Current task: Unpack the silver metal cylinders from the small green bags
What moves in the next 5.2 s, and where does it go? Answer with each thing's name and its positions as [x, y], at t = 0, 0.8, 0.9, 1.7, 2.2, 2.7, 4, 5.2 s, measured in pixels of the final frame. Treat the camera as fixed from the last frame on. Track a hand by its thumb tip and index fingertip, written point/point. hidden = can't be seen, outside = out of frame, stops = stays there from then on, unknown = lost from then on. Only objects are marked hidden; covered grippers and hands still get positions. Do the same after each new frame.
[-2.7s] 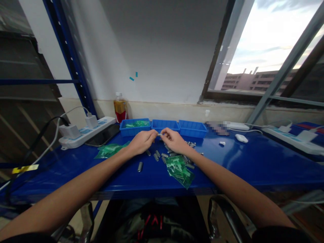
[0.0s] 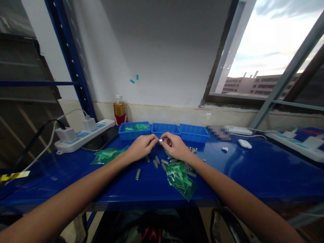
silver metal cylinder: [160, 140] [160, 140] [160, 141] [160, 140] [159, 139] [158, 139] [179, 131] hidden
left hand: [159, 140]/[157, 145] [158, 140]/[156, 145] [158, 140]/[156, 145] [158, 140]/[156, 145] [158, 139]/[159, 140] [159, 142]/[158, 140] [160, 151]/[164, 145] [155, 147]/[155, 145]
right hand: [161, 143]/[161, 141] [161, 143]/[161, 142] [161, 143]/[161, 142] [160, 142]/[161, 143] [161, 141]/[161, 143] [161, 140]/[161, 144] [176, 132]/[177, 131] [177, 133]/[176, 132]

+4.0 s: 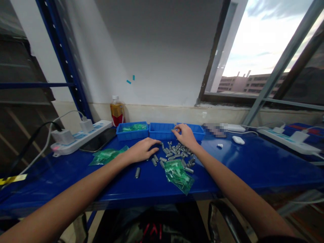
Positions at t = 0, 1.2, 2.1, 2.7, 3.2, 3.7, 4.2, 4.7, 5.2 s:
left hand: [158, 149]/[162, 144] [154, 146]/[153, 144] [157, 142]/[157, 140] [156, 143]/[156, 142] [157, 140]/[157, 144] [157, 142]/[157, 142] [157, 140]/[156, 145] [157, 141]/[157, 139] [157, 140]/[156, 142]
right hand: [173, 131]/[174, 130] [174, 131]/[174, 131] [161, 140]/[162, 143] stops

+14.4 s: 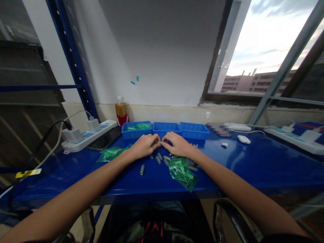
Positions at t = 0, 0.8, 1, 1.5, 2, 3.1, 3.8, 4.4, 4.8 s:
silver metal cylinder: [159, 142] [161, 141] [161, 141] [162, 140] [160, 139] [176, 129] hidden hidden hidden
left hand: [160, 145]/[159, 144] [160, 143]/[160, 144] [161, 143]/[160, 142] [160, 141]/[159, 143] [161, 142]/[160, 139] [161, 147]/[167, 143] [158, 149]/[161, 149] [158, 148]/[159, 149] [161, 140]/[158, 146]
right hand: [162, 144]/[163, 144] [163, 143]/[163, 142] [163, 142]/[164, 144] [163, 142]/[163, 141] [163, 141]/[164, 141] [178, 131]/[178, 131] [179, 129]/[178, 128] [166, 146]/[164, 141] [165, 144]/[161, 141]

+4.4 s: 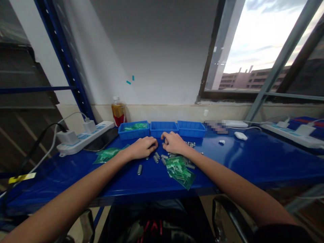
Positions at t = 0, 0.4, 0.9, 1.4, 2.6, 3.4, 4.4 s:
silver metal cylinder: [155, 144] [160, 140] [159, 137] [158, 137] [159, 137] [158, 138] [161, 138]
left hand: [156, 147]/[157, 149] [158, 140]/[156, 145] [158, 139]/[157, 141] [157, 139]/[158, 136] [157, 138]/[158, 138] stops

